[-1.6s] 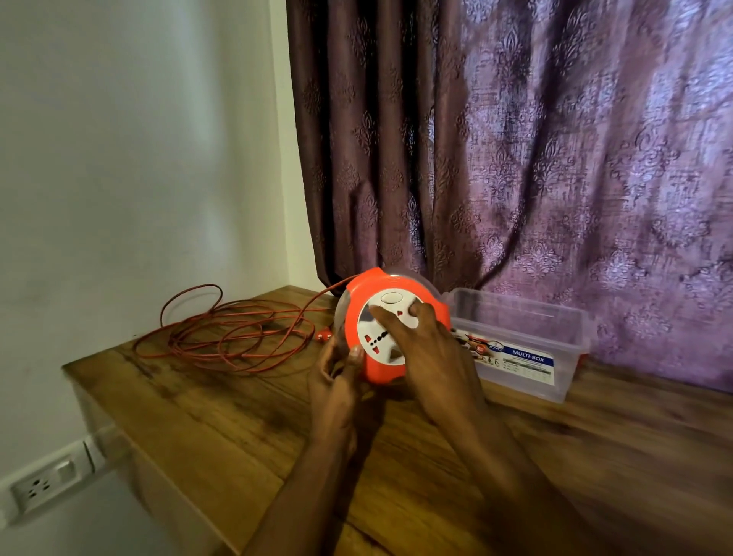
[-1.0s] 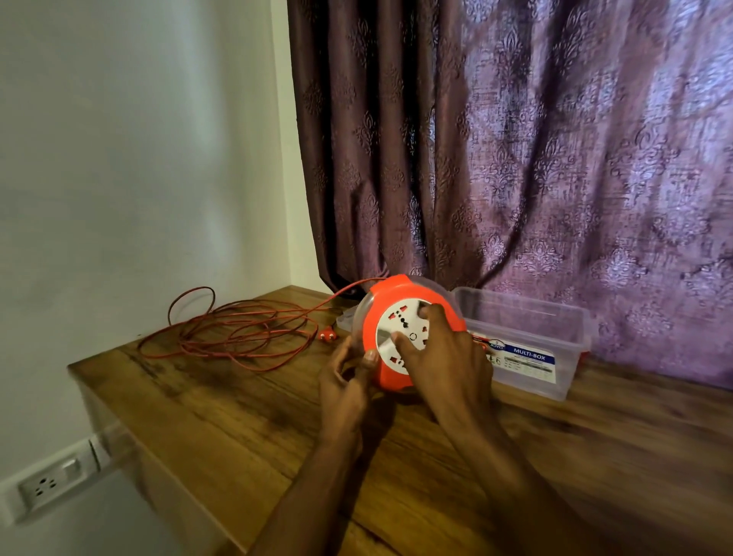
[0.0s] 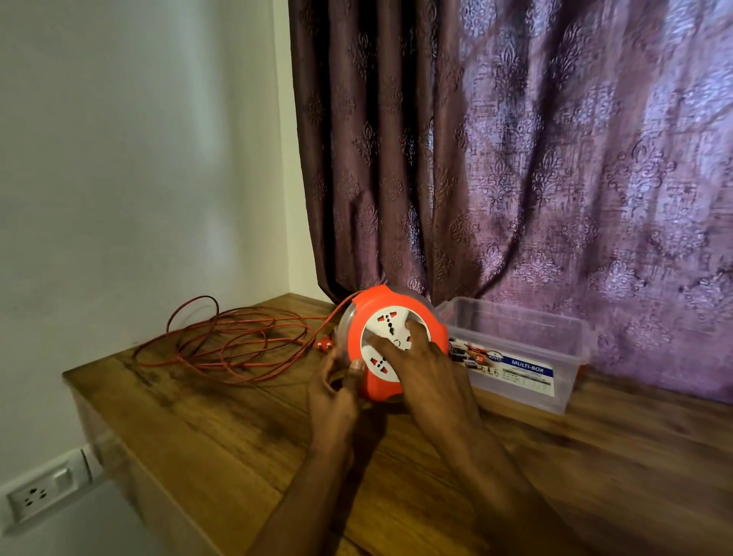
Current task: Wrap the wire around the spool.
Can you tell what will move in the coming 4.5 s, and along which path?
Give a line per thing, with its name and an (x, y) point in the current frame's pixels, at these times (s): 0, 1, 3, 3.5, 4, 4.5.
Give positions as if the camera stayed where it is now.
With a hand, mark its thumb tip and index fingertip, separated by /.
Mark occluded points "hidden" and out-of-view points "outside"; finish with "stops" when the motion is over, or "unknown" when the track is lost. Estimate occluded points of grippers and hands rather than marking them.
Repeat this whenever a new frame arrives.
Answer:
right hand: (391, 372)/(369, 324) (395, 379)/(360, 337) (388, 361)/(380, 318) (382, 341)/(410, 314) (389, 378)/(362, 331) (390, 365)/(373, 319)

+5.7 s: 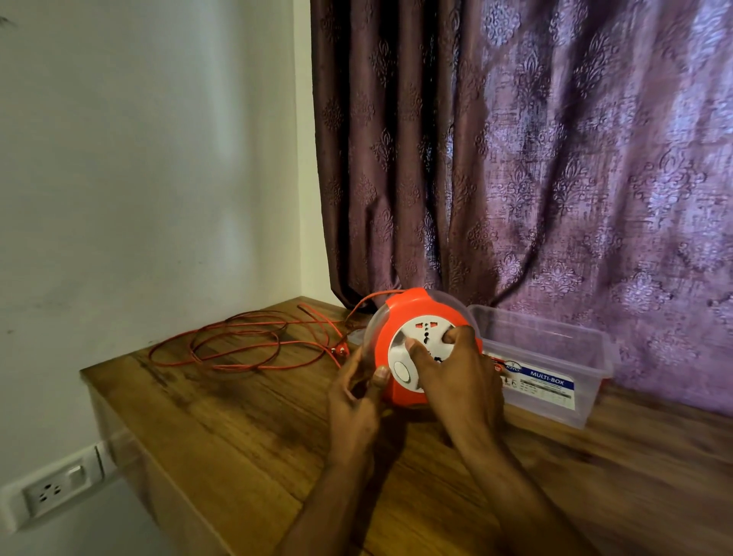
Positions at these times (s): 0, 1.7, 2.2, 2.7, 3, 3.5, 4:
orange and white extension cord reel: (424, 346) (409, 342) (402, 339) (414, 341) (421, 343) (419, 333) (427, 279)
left hand: (389, 365)/(375, 339) (378, 362)/(365, 338) (373, 361)/(364, 340) (380, 362)/(369, 337) (385, 362)/(377, 340) (388, 352)/(375, 331) (394, 294)/(382, 280)

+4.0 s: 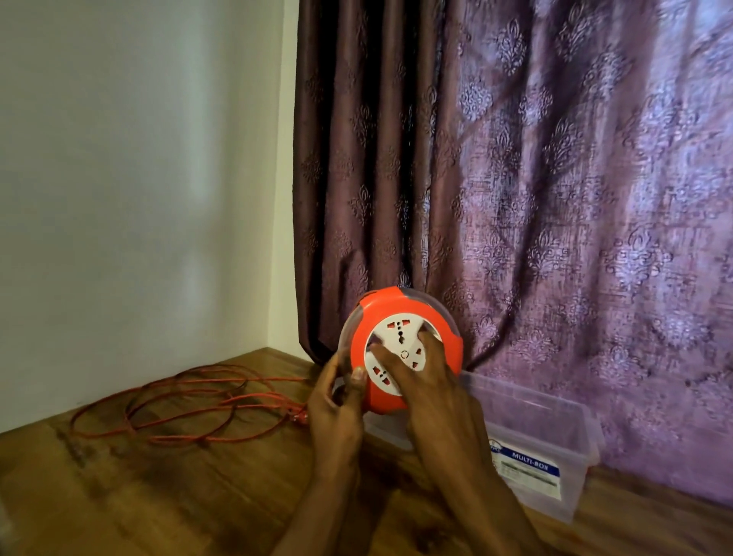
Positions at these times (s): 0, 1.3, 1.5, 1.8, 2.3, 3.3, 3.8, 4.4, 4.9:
orange and white extension cord reel: (401, 349) (424, 368) (408, 361) (402, 364) (408, 369) (397, 368) (415, 374) (416, 373) (408, 371)
left hand: (364, 366)/(351, 345) (389, 392)/(375, 366) (377, 385)/(365, 365) (370, 386)/(355, 365) (374, 387)/(354, 366) (367, 390)/(349, 369) (384, 392)/(366, 369) stops
right hand: (401, 391)/(378, 333) (414, 359)/(441, 351) (408, 374)/(405, 330) (412, 402)/(383, 346) (395, 384)/(404, 335) (404, 390)/(400, 339) (395, 386)/(418, 342) (418, 373)/(409, 388) (391, 389)/(412, 339)

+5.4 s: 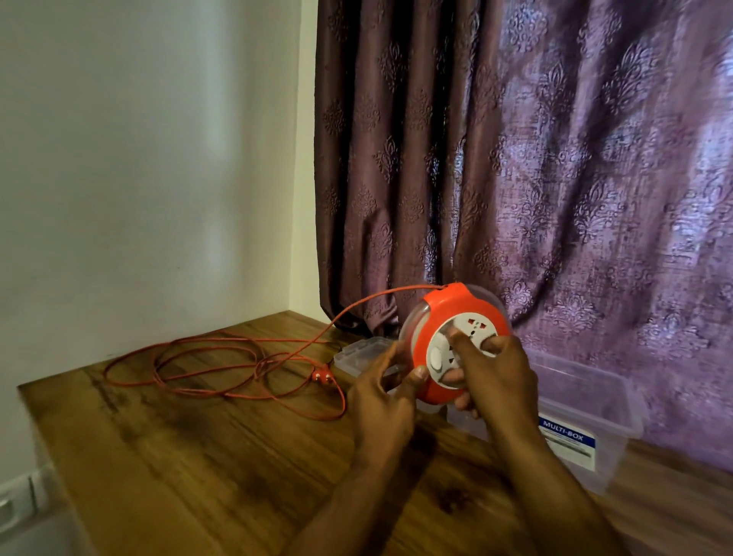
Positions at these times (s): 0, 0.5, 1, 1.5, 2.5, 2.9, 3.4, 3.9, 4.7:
orange and white extension cord reel: (456, 342) (441, 338) (442, 335) (445, 338) (433, 325) (443, 320) (452, 329) (432, 325) (450, 331)
left hand: (424, 365)/(404, 336) (411, 361)/(393, 336) (417, 355)/(395, 332) (416, 364)/(398, 335) (402, 351)/(385, 332) (415, 352)/(393, 325) (428, 359)/(404, 331) (415, 354)/(390, 335) (433, 362)/(409, 335)
right hand: (450, 321)/(472, 343) (444, 338)/(447, 351) (422, 348)/(446, 301) (435, 340)/(460, 319) (422, 344)/(424, 292) (434, 340)/(435, 285) (450, 310)/(473, 323) (441, 329)/(462, 309) (446, 316)/(471, 315)

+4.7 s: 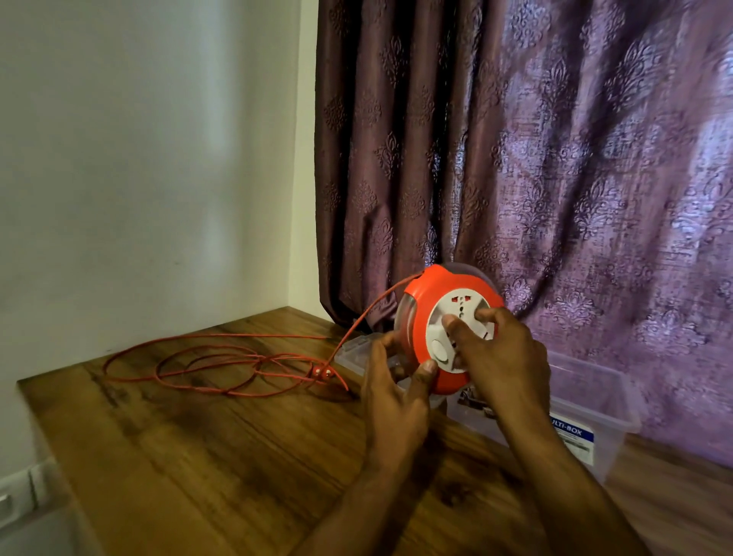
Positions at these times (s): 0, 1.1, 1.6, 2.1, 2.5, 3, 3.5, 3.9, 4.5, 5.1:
orange and white extension cord reel: (451, 327) (438, 321) (454, 330) (431, 320) (440, 324) (450, 328) (422, 319) (436, 324) (448, 330) (441, 323)
left hand: (434, 358)/(411, 331) (418, 353)/(396, 329) (429, 362)/(408, 333) (414, 356)/(392, 330) (423, 357)/(401, 332) (431, 361)/(411, 333) (409, 356)/(384, 331) (420, 360)/(398, 332) (428, 366)/(408, 339) (426, 361)/(406, 335)
right hand: (447, 312)/(472, 311) (423, 337)/(440, 284) (451, 308)/(474, 327) (451, 327)/(462, 323) (423, 336)/(444, 287) (463, 307)/(455, 339) (430, 338)/(444, 309) (421, 332)/(445, 291) (458, 323)/(451, 342) (423, 337)/(446, 287)

